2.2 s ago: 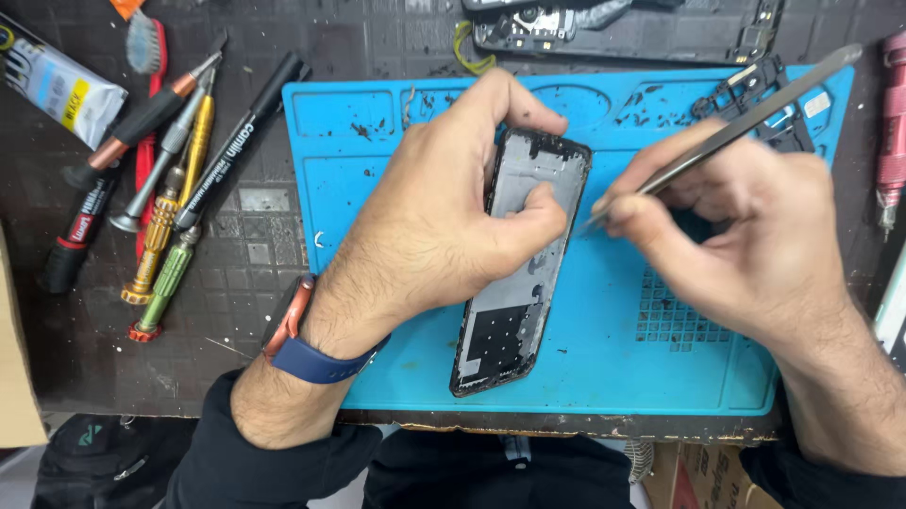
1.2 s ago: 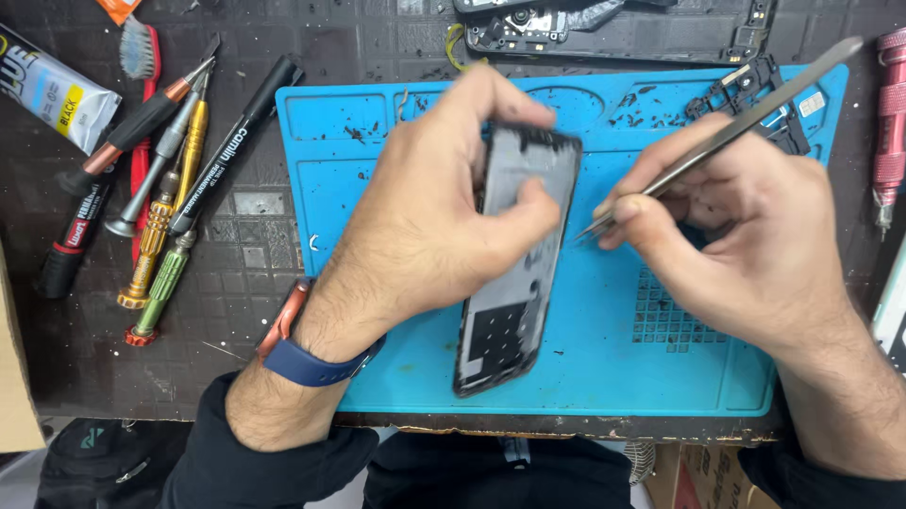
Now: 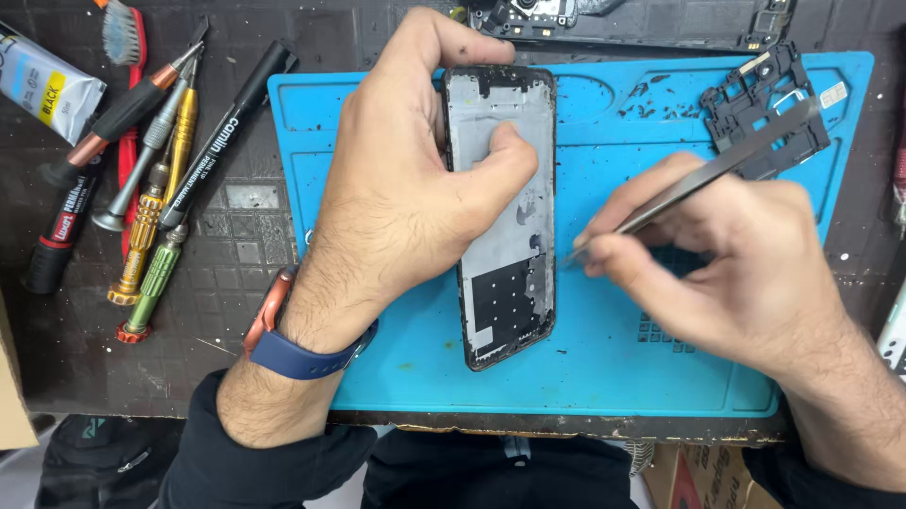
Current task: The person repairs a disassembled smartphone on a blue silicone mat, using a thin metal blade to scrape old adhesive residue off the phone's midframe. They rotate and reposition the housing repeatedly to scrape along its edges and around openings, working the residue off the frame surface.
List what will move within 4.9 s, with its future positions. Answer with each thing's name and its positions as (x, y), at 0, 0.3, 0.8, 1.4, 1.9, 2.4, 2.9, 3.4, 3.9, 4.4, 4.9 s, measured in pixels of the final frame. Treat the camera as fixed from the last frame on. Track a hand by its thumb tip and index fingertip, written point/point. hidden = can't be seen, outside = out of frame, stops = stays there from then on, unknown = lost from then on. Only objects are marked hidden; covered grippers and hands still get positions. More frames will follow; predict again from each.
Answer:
smartphone midframe: (503, 218) (500, 219) (499, 215) (498, 218) (497, 217) (498, 216) (492, 175) (494, 215) (517, 248) (497, 334) (488, 337)
long metal tweezers: (694, 182) (683, 192) (695, 191) (664, 213) (641, 232) (637, 232) (758, 149) (772, 155) (807, 175) (793, 246) (787, 268)
left hand: (512, 133)/(494, 64) (504, 136)/(487, 69) (509, 130)/(494, 51) (511, 132)/(490, 49) (511, 129)/(492, 52) (509, 130)/(488, 50) (494, 164)/outside (499, 250)/(534, 68) (603, 327)/(526, 150) (552, 410)/(455, 284) (549, 404)/(430, 280)
right hand: (602, 242)/(611, 218) (597, 251)/(602, 229) (598, 251)/(603, 230) (589, 280)/(596, 259) (582, 297)/(586, 280) (582, 302)/(587, 280) (648, 220)/(658, 189) (696, 194)/(719, 153) (745, 178)/(785, 154) (681, 245)/(721, 239) (671, 255)/(708, 242)

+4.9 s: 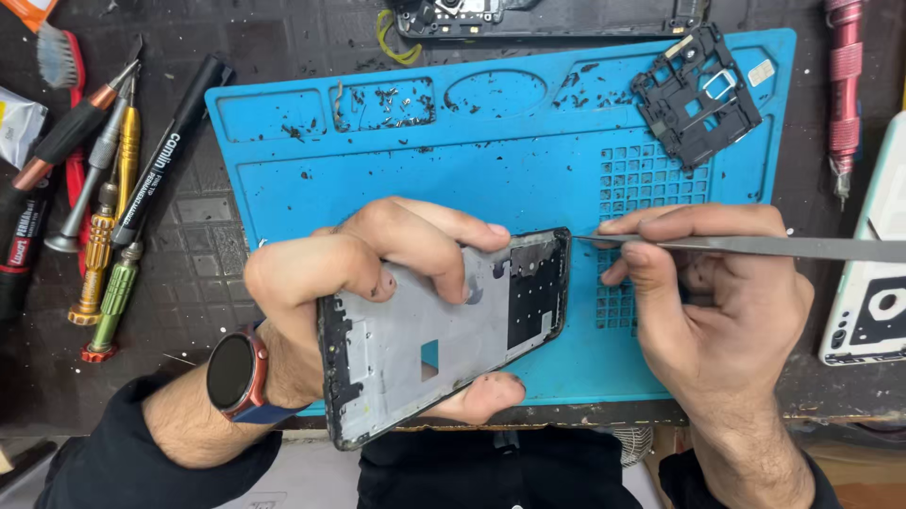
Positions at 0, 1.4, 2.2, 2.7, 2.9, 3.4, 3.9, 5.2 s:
smartphone midframe: (442, 332) (433, 307) (436, 313) (440, 304) stops
long metal tweezers: (743, 246) (734, 251) (729, 227) (718, 193) (732, 198) (727, 208) (727, 201) (736, 315)
left hand: (511, 395)/(373, 280) (498, 353)/(368, 229) (500, 361)/(376, 247) (495, 349)/(375, 243) (494, 348)/(374, 240) (498, 346)/(378, 239) (497, 346)/(377, 236) (503, 359)/(373, 248)
right hand: (633, 241)/(667, 225) (633, 234)/(662, 223) (625, 235)/(648, 223) (611, 230)/(622, 223) (630, 217)/(642, 208) (628, 223)/(644, 212) (616, 223)/(632, 213) (623, 294)/(643, 285)

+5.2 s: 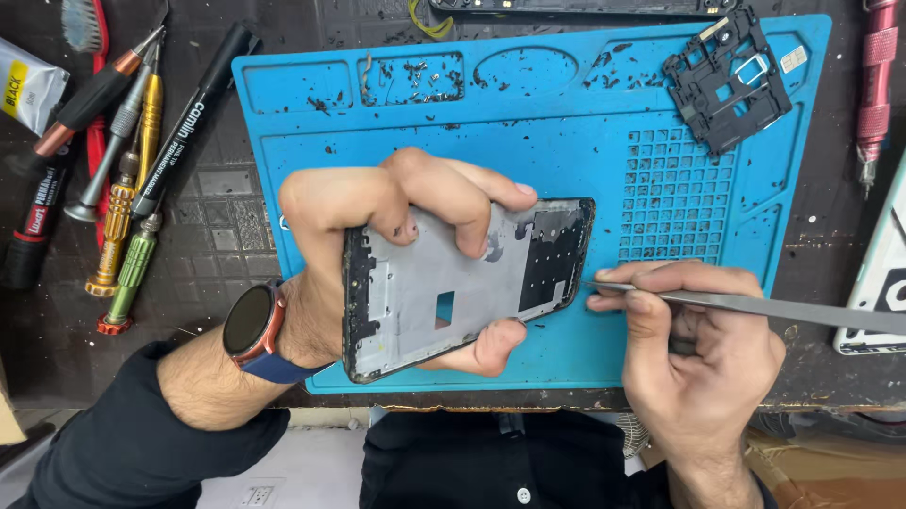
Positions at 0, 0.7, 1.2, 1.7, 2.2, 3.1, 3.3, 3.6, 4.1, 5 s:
smartphone midframe: (464, 286) (465, 287) (467, 285) (467, 285) (469, 292) (468, 277) (470, 283) (474, 299) (470, 288) (455, 254)
long metal tweezers: (749, 305) (745, 289) (746, 296) (751, 290) (738, 294) (749, 308) (749, 310) (740, 281) (739, 314) (748, 301)
left hand: (520, 342)/(399, 224) (518, 339)/(398, 226) (525, 328)/(406, 222) (521, 329)/(406, 222) (523, 349)/(396, 283) (528, 339)/(403, 225) (524, 346)/(418, 247) (534, 356)/(409, 264) (529, 351)/(406, 245) (517, 302)/(394, 185)
right hand: (635, 282)/(655, 274) (633, 274)/(654, 266) (636, 275)/(654, 267) (646, 284)/(669, 273) (624, 290)/(643, 280) (628, 281)/(647, 272) (626, 281)/(647, 272) (627, 275)/(641, 270) (631, 277)/(651, 268) (645, 264)/(665, 260)

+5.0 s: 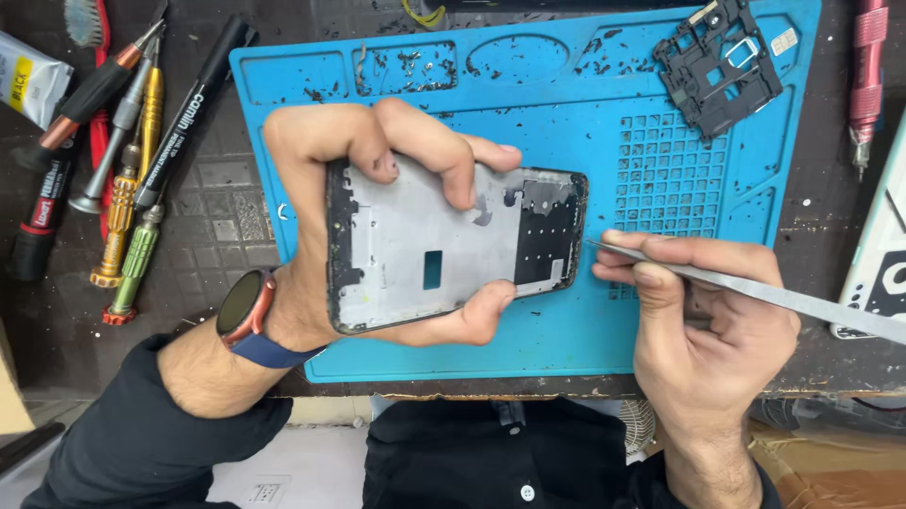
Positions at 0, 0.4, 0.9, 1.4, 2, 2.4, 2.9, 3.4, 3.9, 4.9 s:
long metal tweezers: (747, 288) (726, 302) (721, 308) (725, 310) (721, 312) (732, 308) (732, 304) (746, 263) (744, 266) (747, 281)
right hand: (645, 254)/(664, 249) (634, 251)/(657, 255) (631, 254)/(658, 254) (627, 251)/(655, 254) (628, 250)/(656, 249) (628, 254)/(655, 257) (634, 248)/(664, 249) (639, 237)/(668, 239) (645, 234)/(672, 229) (630, 253)/(652, 256)

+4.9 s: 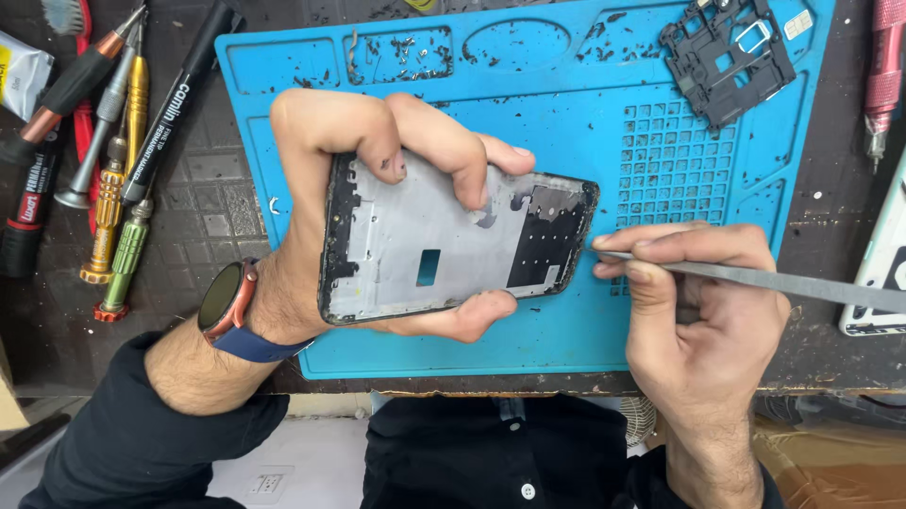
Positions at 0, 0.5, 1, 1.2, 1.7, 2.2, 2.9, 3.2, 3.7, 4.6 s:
smartphone midframe: (454, 238) (455, 234) (454, 232) (454, 229) (444, 168) (459, 212) (464, 222) stops
long metal tweezers: (750, 277) (765, 280) (747, 299) (777, 329) (769, 267) (766, 261) (765, 273) (765, 275) (762, 285) (761, 306)
left hand: (514, 299)/(394, 164) (509, 289)/(391, 159) (511, 288)/(392, 155) (508, 282)/(389, 149) (468, 267)/(402, 66) (388, 274)/(397, 129) (404, 278)/(448, 147) (407, 287)/(455, 152) stops
right hand: (630, 248)/(654, 251) (667, 243)/(698, 237) (634, 248)/(663, 246) (682, 240)/(722, 249) (686, 231)/(727, 240) (673, 236)/(723, 234) (658, 251)/(703, 241) (653, 250)/(693, 239) (640, 252)/(678, 244) (640, 253)/(677, 251)

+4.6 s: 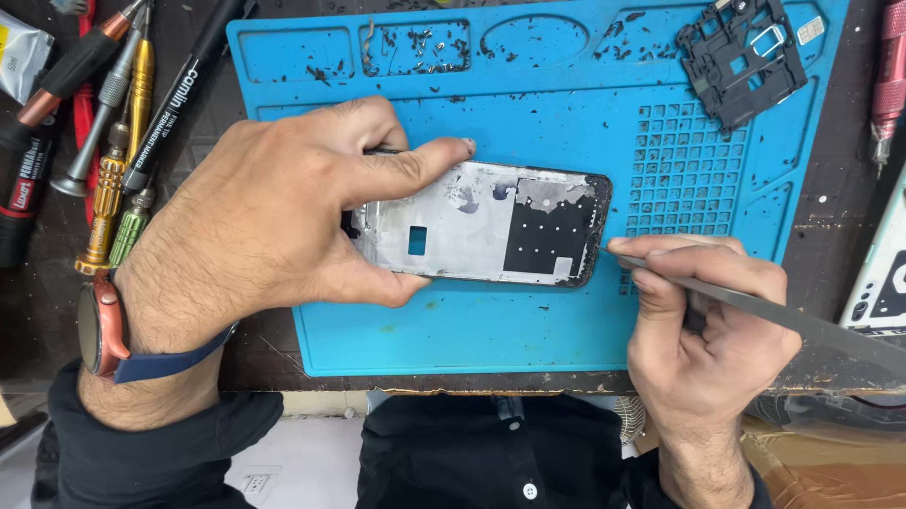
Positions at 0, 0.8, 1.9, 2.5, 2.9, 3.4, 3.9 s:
smartphone midframe: (473, 222) (475, 221) (478, 219) (475, 221) (476, 221) (480, 222) (495, 221)
long metal tweezers: (760, 308) (762, 330) (730, 328) (726, 327) (752, 290) (762, 306) (792, 255)
left hand: (409, 285)/(462, 153) (406, 277)/(453, 153) (413, 283)/(462, 149) (414, 280)/(461, 152) (413, 282)/(461, 151) (413, 281)/(460, 154) (429, 273)/(471, 146)
right hand: (642, 254)/(679, 253) (660, 252)/(699, 262) (637, 242)/(675, 258) (637, 239)/(674, 257) (650, 250)/(693, 258) (638, 254)/(674, 255) (666, 229)/(696, 227)

